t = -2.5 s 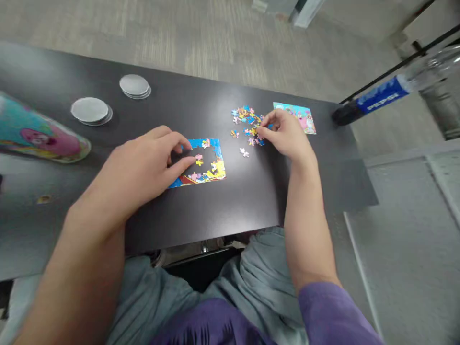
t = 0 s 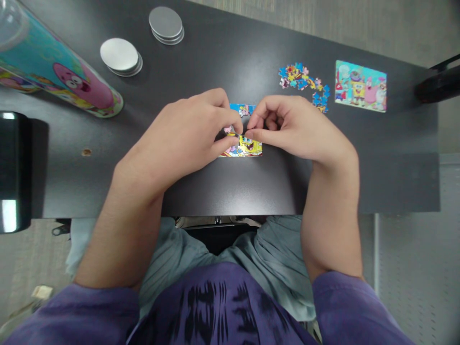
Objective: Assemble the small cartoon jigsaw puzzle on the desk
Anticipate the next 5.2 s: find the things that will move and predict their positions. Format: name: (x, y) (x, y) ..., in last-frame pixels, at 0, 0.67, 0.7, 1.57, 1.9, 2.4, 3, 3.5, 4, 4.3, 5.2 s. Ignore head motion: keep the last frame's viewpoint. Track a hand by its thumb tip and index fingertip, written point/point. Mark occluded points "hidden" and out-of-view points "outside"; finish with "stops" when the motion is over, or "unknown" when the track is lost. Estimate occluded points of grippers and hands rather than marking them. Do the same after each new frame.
yellow, white and red puzzle piece: hidden hidden hidden hidden hidden hidden hidden hidden (289, 82) (290, 82) (249, 129)
left hand: (231, 138)/(236, 136) (229, 137)/(230, 139) (229, 136)/(229, 139) (226, 128)/(218, 130) (223, 127)/(217, 130) (222, 127)/(217, 129) (224, 127)/(218, 130) (225, 125)/(219, 130) (227, 124)/(222, 128) (226, 123)/(223, 128) (230, 133)/(230, 130)
right hand: (237, 141)/(253, 134) (284, 96)/(305, 97) (297, 88)/(318, 91) (313, 91)/(308, 79) (331, 87)/(323, 83) (316, 116)/(319, 115) (298, 95)/(291, 73) (291, 97)/(287, 72) (291, 83)/(287, 80) (293, 85)/(291, 83) (246, 131)/(253, 132)

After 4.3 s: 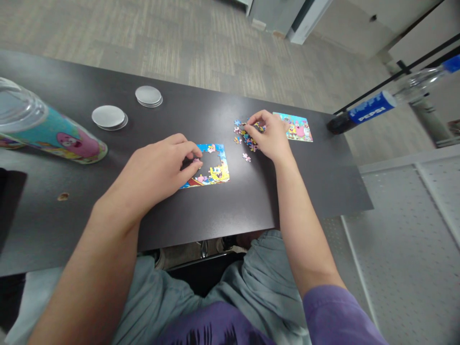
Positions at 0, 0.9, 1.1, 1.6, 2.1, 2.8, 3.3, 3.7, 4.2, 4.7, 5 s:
yellow, white and red puzzle piece: (245, 127) (218, 162) stops
left hand: (197, 160)/(196, 162) (201, 166)/(203, 163) (206, 169)/(213, 165) (211, 170)/(212, 175) (210, 172)/(213, 172) (212, 174)/(216, 171) (194, 167)/(192, 160) (192, 167)/(195, 164) (194, 168)/(191, 162) (193, 167)/(194, 165) (198, 166)/(200, 165)
right hand: (247, 128)/(246, 127) (215, 163)/(220, 164) (217, 159)/(222, 159) (214, 162)/(223, 159) (217, 163)/(222, 158) (218, 165)/(222, 160) (216, 165)/(221, 160) stops

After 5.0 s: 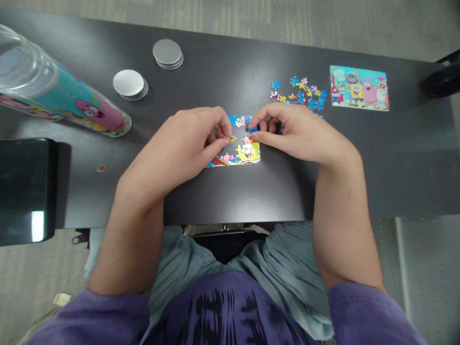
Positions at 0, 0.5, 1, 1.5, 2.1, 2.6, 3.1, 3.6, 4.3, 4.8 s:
pink and yellow puzzle piece: (232, 139) (236, 143) (238, 139) (241, 136) (244, 136) (242, 139) stops
left hand: (224, 142)/(227, 141) (235, 143)/(241, 144) (231, 143)/(241, 142) (234, 134)/(246, 136) (238, 135)/(250, 134) (238, 135)/(246, 137) (240, 141)/(237, 139) (241, 140)/(236, 139) (231, 128)/(228, 125) (201, 124)/(201, 118)
right hand: (243, 141)/(251, 135) (245, 142)/(252, 134) (241, 146)/(253, 135) (242, 145)/(252, 135) (239, 150)/(256, 134) (240, 145)/(254, 135) (240, 143)/(252, 135) (240, 145)/(255, 135) (245, 140)/(256, 133) (321, 104)/(332, 104)

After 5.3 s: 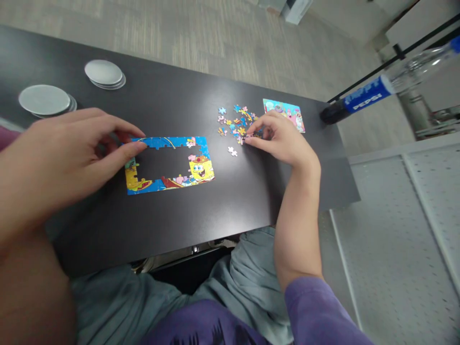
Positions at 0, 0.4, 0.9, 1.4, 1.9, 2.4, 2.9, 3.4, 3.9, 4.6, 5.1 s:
pink and dark red puzzle piece: (221, 119) (221, 119) (221, 119) (221, 119) (219, 118) (218, 122) (185, 149) (189, 148) stops
left hand: (133, 141)/(134, 138) (143, 144)/(141, 139) (141, 145)/(144, 142) (138, 145)/(141, 143) (145, 145)/(147, 143) (146, 141)/(152, 141) (155, 150)/(160, 145) (181, 169)/(187, 168) (183, 174)/(192, 167) (179, 166)/(189, 150) (181, 167)/(193, 148)
right hand: (245, 141)/(246, 137) (232, 156)/(228, 152) (228, 156)/(235, 154) (263, 115)/(261, 111) (221, 125)/(215, 118) (221, 124)/(222, 123) (185, 152)/(191, 152) (196, 139)/(193, 142) (199, 145)/(190, 144) (198, 143)/(190, 144) (207, 137)/(198, 131)

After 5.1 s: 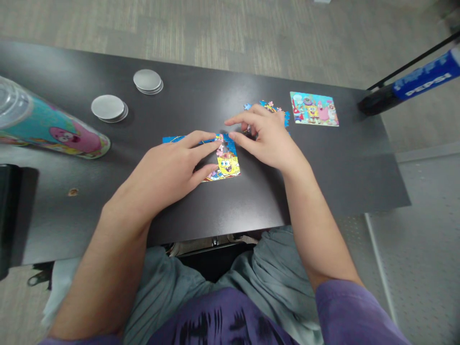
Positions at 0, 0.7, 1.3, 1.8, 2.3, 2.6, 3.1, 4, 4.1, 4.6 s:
left hand: (210, 163)/(220, 145) (210, 165)/(217, 150) (201, 145)/(203, 147) (197, 145)/(197, 143) (195, 148)/(195, 144) (196, 148)/(196, 144) (196, 147)/(196, 146) (196, 148)/(198, 146) stops
right hand: (233, 134)/(225, 129) (227, 142)/(218, 141) (329, 68)/(321, 72) (291, 120)/(290, 118) (295, 119)/(291, 115) (292, 120)/(286, 115) (289, 122)/(283, 116) (277, 117)/(272, 114) (278, 117)/(273, 114) (275, 114)/(270, 109)

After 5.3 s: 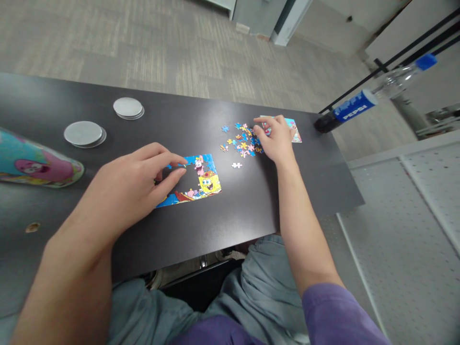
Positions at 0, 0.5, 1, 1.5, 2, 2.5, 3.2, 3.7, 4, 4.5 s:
blue patterned puzzle piece: hidden hidden hidden hidden hidden (251, 138) (240, 145) (204, 165) stops
left hand: (177, 169)/(182, 167) (178, 171)/(181, 169) (179, 171)/(180, 169) (181, 171)/(179, 170) (181, 171)/(178, 170) (180, 172)/(178, 170) (182, 172)/(181, 170) (182, 170)/(187, 169) (185, 172)/(190, 168) (186, 173)/(191, 167)
right hand: (257, 129)/(252, 122) (252, 133)/(245, 128) (254, 137)/(247, 135) (260, 141)/(250, 136) (259, 141)/(253, 134) (256, 142)/(250, 139) (242, 147)/(245, 143) (199, 171)/(207, 166) (200, 164)/(202, 166) (200, 164)/(204, 167)

